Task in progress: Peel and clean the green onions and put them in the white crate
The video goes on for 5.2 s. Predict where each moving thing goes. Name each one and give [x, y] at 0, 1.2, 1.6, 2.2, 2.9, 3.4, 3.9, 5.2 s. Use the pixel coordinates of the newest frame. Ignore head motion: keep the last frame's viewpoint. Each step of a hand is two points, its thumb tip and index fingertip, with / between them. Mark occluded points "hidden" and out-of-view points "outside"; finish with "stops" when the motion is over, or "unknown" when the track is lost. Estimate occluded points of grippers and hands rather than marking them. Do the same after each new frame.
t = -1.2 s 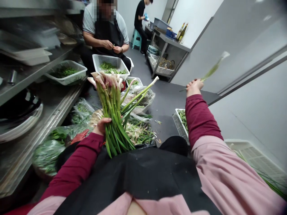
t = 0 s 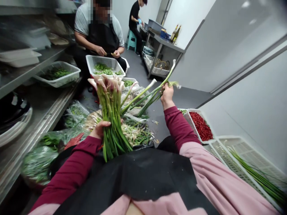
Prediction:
small bunch of peeled green onions: [155, 93] [132, 98] [134, 98] [149, 98] [136, 101] [137, 108] [136, 106] hidden
left hand: [109, 122]/[119, 116] [109, 124]/[121, 115] [111, 124]/[123, 117] [109, 125]/[120, 119] [114, 120]/[122, 117] [110, 122]/[117, 118] [109, 121]/[115, 118] unknown
right hand: [165, 83]/[163, 85] [162, 88]/[162, 93] [126, 107]/[128, 108] [160, 93]/[160, 94] [136, 108]/[134, 109] unknown

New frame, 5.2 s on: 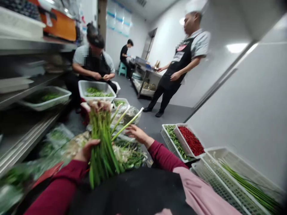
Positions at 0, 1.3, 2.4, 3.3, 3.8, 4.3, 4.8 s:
small bunch of peeled green onions: hidden [122, 124] [119, 129] [117, 133] [128, 123] [136, 126] [117, 133]
right hand: [127, 145]/[128, 138] [122, 126]/[124, 132] [122, 138]/[121, 138] [111, 131]/[111, 130] [125, 118]/[126, 122] [131, 123]/[131, 125] [110, 134]/[112, 136]

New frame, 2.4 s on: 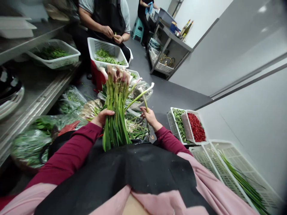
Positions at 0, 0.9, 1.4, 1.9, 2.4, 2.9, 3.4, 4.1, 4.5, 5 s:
small bunch of peeled green onions: [140, 97] [138, 101] [151, 94] [159, 99] [138, 101] [137, 106] [171, 100] [137, 109] [164, 102] [138, 107]
right hand: [141, 108]/[140, 108] [133, 98]/[132, 97] [148, 87]/[148, 92] [155, 95]/[153, 98] [132, 101]/[132, 103] [129, 109]/[131, 107] [166, 93]/[166, 92] [134, 108]/[135, 111] [159, 98]/[159, 104] [134, 111]/[135, 110]

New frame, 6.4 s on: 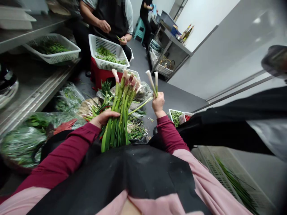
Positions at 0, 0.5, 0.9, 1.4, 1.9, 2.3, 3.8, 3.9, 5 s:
large bunch of green onions: [118, 111] [113, 110] [117, 110] [117, 110] [116, 110] [116, 113] hidden [136, 114] [117, 111]
small bunch of peeled green onions: [157, 97] [162, 107] [149, 108] [147, 107] [162, 106] [149, 112] hidden hidden hidden
left hand: [119, 115]/[124, 112] [114, 113]/[118, 111] [118, 114]/[121, 112] stops
right hand: [154, 96]/[153, 96] [159, 106]/[158, 106] [145, 105]/[143, 105] [142, 104]/[139, 101] [158, 103]/[156, 103] [141, 108]/[140, 107] [146, 118]/[145, 114] [139, 117]/[139, 113] [146, 104]/[146, 103]

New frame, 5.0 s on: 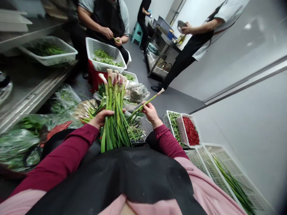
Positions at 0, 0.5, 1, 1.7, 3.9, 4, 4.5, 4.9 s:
large bunch of green onions: [114, 111] [116, 112] [111, 111] [112, 112] [114, 117] [113, 120] [113, 111] [113, 111]
single green onion: [143, 105] [135, 109] [128, 107] [131, 112] [133, 112] [134, 112] [137, 108] [138, 108]
left hand: [114, 113]/[125, 111] [116, 116]/[118, 117] [110, 115]/[113, 115] [112, 114]/[117, 113] [115, 117]/[117, 117] [116, 119]/[118, 117] [112, 118]/[117, 116] [112, 118]/[117, 115]
right hand: [143, 104]/[143, 104] [133, 112]/[135, 115] [141, 112]/[142, 115] [134, 111]/[136, 114] [135, 108]/[138, 110] [136, 108]/[137, 110] [137, 109]/[136, 107] [138, 110]/[138, 107]

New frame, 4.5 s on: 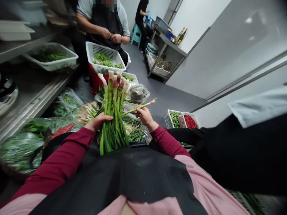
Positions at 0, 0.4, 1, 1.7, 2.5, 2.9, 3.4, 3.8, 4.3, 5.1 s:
single green onion: [136, 109] [137, 109] [137, 109] [138, 109] [132, 114] [132, 117] [136, 114] [134, 112] [132, 105] [153, 108]
left hand: [112, 120]/[116, 118] [111, 120]/[116, 117] [113, 119]/[118, 117] [114, 119]/[117, 118] [113, 119]/[117, 117] [112, 119]/[117, 116] [111, 119]/[116, 117] [113, 117]/[120, 114] [117, 117]/[125, 113] [114, 117]/[123, 116]
right hand: [136, 110]/[135, 108] [137, 111]/[137, 108] [137, 111]/[136, 109] [143, 107]/[143, 106] [142, 114]/[140, 112] [142, 115]/[142, 118] [154, 110]/[153, 110] [129, 117]/[128, 113] [127, 106]/[130, 109] [153, 107]/[153, 105]

